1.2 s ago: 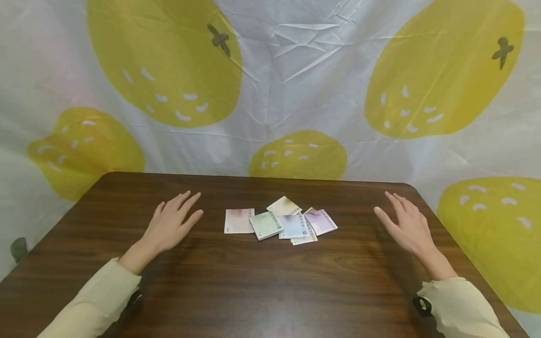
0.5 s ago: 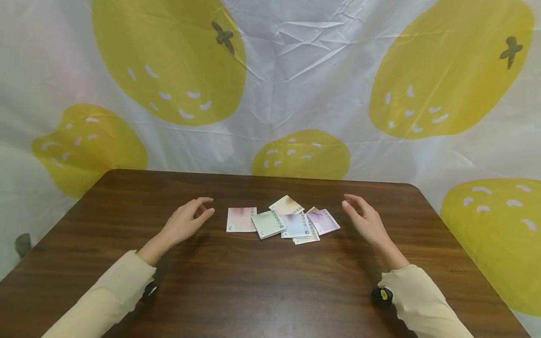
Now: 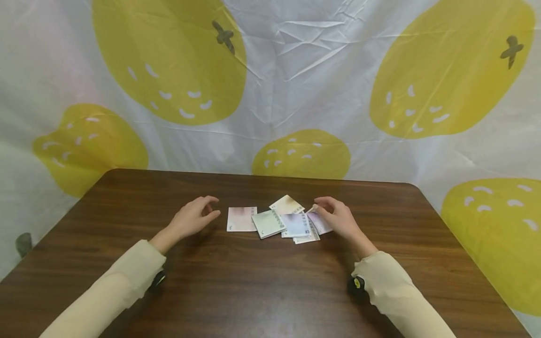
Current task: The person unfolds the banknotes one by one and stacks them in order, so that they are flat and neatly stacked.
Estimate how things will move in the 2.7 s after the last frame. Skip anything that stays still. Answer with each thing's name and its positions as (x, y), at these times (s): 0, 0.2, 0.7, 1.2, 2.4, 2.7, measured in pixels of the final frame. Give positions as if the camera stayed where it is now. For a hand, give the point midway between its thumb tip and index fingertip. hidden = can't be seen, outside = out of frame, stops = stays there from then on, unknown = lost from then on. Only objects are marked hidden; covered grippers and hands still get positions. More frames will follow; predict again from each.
left hand: (226, 205) (226, 204) (228, 205) (234, 208) stops
right hand: (315, 202) (306, 202) (284, 201) (266, 204) (258, 210) (259, 210)

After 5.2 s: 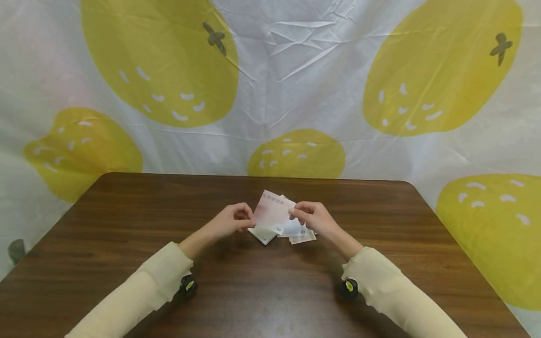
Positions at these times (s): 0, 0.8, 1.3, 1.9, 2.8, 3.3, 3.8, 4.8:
pink 100 banknote: (273, 212) (279, 231) (280, 241) (279, 247) (286, 259) (288, 267) stops
left hand: (257, 218) (271, 218) (270, 223) (270, 222) (265, 241) (268, 247) stops
right hand: (292, 209) (299, 225) (296, 229) (303, 231) (315, 238) (315, 246) stops

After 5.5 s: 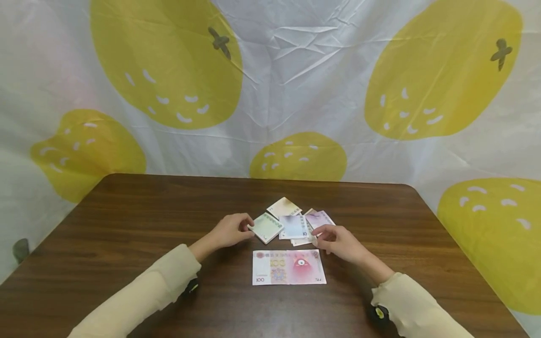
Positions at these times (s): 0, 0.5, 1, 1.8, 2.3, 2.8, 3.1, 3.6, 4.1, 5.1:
green 50 banknote: (266, 227) (266, 227) (266, 228) (267, 229) (268, 227) (273, 222) (275, 220) (282, 226) (283, 231) (282, 242)
left hand: (257, 227) (257, 223) (257, 224) (257, 224) (257, 223) (260, 220) (262, 220) (267, 225) (273, 220) (279, 224)
right hand: (313, 236) (297, 223) (286, 223) (284, 226) (285, 225) (292, 221) (294, 220) (300, 220) (301, 226) (299, 231)

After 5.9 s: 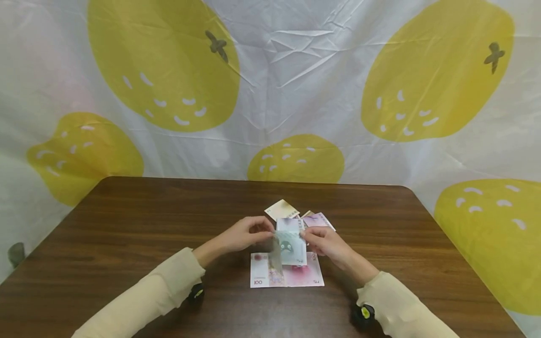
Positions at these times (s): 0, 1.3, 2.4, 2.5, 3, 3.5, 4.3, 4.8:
green 50 banknote: (286, 250) (288, 260) (286, 268) stops
left hand: (276, 231) (272, 242) (265, 250) (265, 251) (265, 251) (266, 245) (259, 224) (261, 211)
right hand: (302, 234) (316, 242) (314, 251) (314, 251) (315, 250) (315, 248) (322, 222) (317, 212)

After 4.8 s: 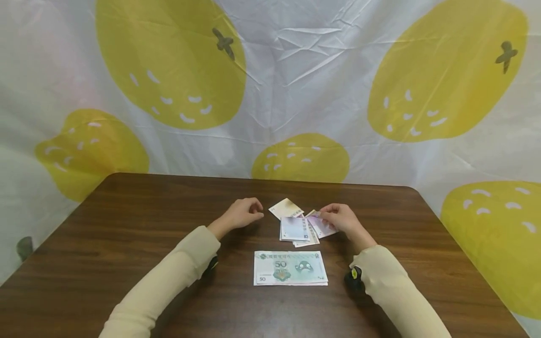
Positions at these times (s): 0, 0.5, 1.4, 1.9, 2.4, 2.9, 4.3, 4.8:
tan 20 banknote: (286, 208) (286, 208) (286, 208) (286, 209) (286, 208) (285, 203) (285, 194) (287, 198)
left hand: (265, 210) (266, 204) (275, 206) (276, 209) (276, 210) (275, 203) (279, 192) (277, 190)
right hand: (321, 212) (315, 208) (303, 208) (302, 210) (302, 210) (302, 200) stops

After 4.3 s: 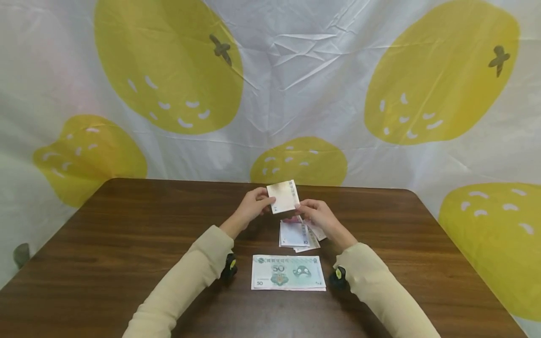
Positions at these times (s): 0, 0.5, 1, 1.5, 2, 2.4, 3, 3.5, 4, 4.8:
tan 20 banknote: (283, 197) (284, 202) (283, 203) (278, 194) (280, 198) (282, 209) (285, 226) (289, 246) (289, 262) (287, 271)
left hand: (277, 195) (275, 193) (274, 194) (270, 193) (271, 196) (267, 196) (266, 208) (266, 229) (267, 247) (265, 254)
right hand: (298, 205) (300, 206) (300, 205) (299, 206) (305, 204) (309, 209) (313, 219) (315, 232) (313, 245) (312, 253)

